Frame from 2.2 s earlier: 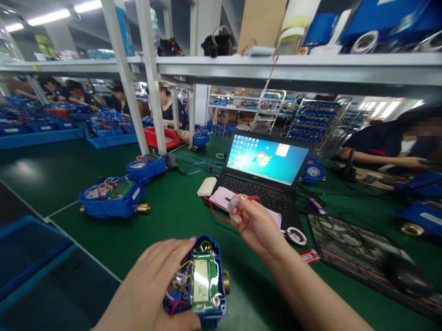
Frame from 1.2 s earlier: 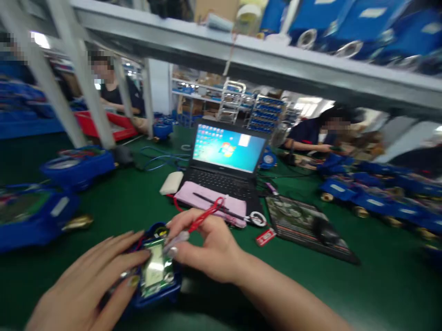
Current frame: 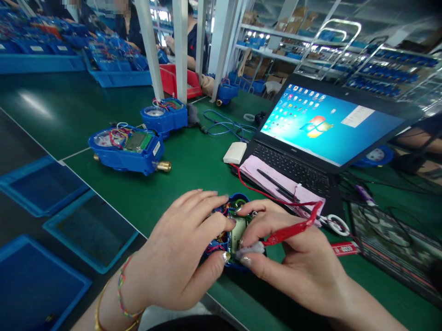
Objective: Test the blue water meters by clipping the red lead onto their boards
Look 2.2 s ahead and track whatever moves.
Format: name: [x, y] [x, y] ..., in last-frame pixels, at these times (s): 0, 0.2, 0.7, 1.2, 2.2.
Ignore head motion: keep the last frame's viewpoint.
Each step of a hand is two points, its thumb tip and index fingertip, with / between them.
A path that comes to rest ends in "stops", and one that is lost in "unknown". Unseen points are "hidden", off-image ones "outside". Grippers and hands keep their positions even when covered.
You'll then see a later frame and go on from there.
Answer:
red test lead with grey connector: [280, 236] [281, 238] [291, 270] [279, 245] [280, 216]
left hand: [220, 255]/[235, 236] [221, 254]/[237, 237] [219, 249]/[236, 233] [216, 250]/[235, 235] [224, 247]/[236, 232]
right hand: [241, 252]/[246, 252] [243, 250]/[247, 255] [244, 258]/[247, 271] [244, 254]/[246, 260] [246, 246]/[253, 245]

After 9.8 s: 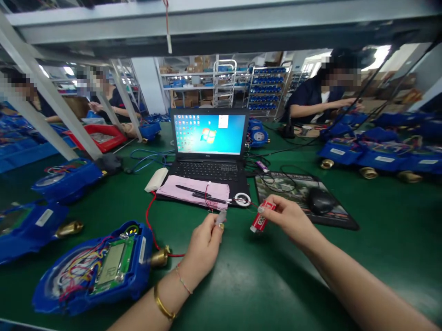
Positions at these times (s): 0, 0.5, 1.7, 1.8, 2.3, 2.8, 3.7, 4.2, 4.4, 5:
red test lead with grey connector: [183, 256] [180, 255] [181, 252] [181, 252] [181, 252] [181, 252] [181, 251] [176, 257] [169, 255] [202, 234]
red lighter: [262, 218] [249, 218] [249, 231] [249, 230] [246, 230] [245, 228] [245, 228] [257, 224] [262, 222] [262, 222]
left hand: [221, 224]/[225, 226] [220, 229]/[221, 229] [223, 232]/[225, 231] [224, 232]/[226, 232] [225, 235]/[228, 235] [225, 235]/[229, 234] [225, 234]/[228, 235] [217, 226]/[225, 231] [209, 222]/[219, 230] [201, 231]/[202, 241]
right hand: [256, 209]/[265, 212] [246, 219]/[244, 222] [243, 233]/[246, 234] [244, 232]/[246, 234] [243, 231]/[244, 236] [242, 230]/[243, 235] [242, 230]/[244, 236] [245, 224]/[236, 215] [229, 231]/[221, 224] [195, 226]/[201, 231]

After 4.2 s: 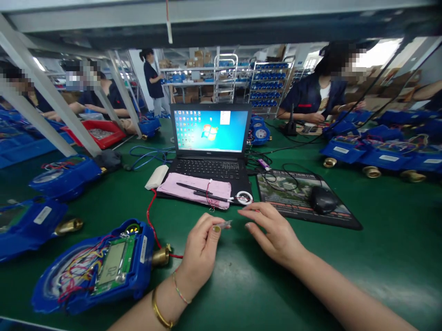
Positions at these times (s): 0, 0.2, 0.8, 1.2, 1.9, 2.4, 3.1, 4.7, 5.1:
red test lead with grey connector: [178, 257] [170, 255] [204, 234] [203, 208] [197, 205] [197, 205] [195, 236] [213, 217] [199, 211]
left hand: [220, 226]/[228, 231] [212, 222]/[221, 230] [203, 231]/[204, 241] [221, 272]/[227, 262] [231, 287]/[233, 293] [230, 284]/[232, 290] [201, 240]/[206, 261] [196, 260]/[192, 272] outside
right hand: [248, 224]/[238, 214] [232, 231]/[224, 223] [198, 226]/[203, 231] [226, 217]/[223, 219] [218, 224]/[225, 226] [220, 224]/[225, 227] [210, 239]/[214, 247] [203, 249]/[198, 236] [191, 248]/[193, 234]

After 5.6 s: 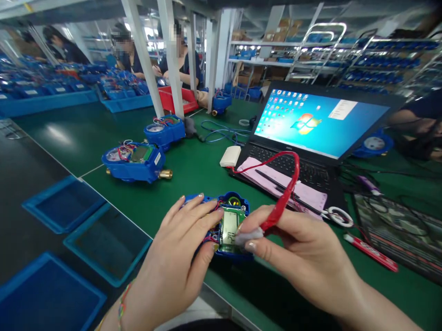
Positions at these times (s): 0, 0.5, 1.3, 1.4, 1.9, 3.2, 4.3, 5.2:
red test lead with grey connector: [278, 211] [266, 219] [264, 223] [263, 224] [262, 223] [267, 211] [268, 225] [250, 215]
left hand: [207, 240]/[224, 214] [206, 245]/[223, 225] [209, 243]/[223, 222] [216, 249]/[224, 222] [218, 242]/[201, 199] [218, 249]/[217, 214] [218, 245]/[218, 214] [215, 243]/[214, 211]
right hand: [245, 239]/[243, 238] [231, 245]/[230, 243] [229, 245]/[227, 243] [230, 247]/[227, 244] [231, 245]/[223, 239] [233, 233]/[233, 233] [237, 241]/[226, 236] [233, 234]/[231, 244]

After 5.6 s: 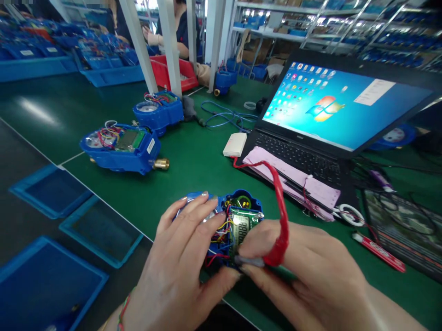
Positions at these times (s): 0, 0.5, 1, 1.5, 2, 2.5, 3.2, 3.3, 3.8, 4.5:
red test lead with grey connector: [282, 241] [249, 255] [248, 255] [315, 230] [292, 224] [274, 231] [260, 241] [258, 230] [283, 205] [273, 210]
left hand: [225, 256]/[225, 221] [217, 251]/[228, 214] [220, 247]/[232, 213] [225, 252]/[232, 217] [225, 252]/[233, 218] [227, 250]/[233, 219] [219, 249]/[229, 218] [222, 251]/[230, 220] stops
right hand: [251, 260]/[245, 268] [251, 262]/[243, 276] [265, 265]/[246, 261] [265, 254]/[259, 255] [255, 256]/[251, 258] [252, 259]/[243, 260] [247, 258]/[244, 268] [247, 255]/[245, 262] [252, 241]/[247, 245] [247, 242]/[242, 246]

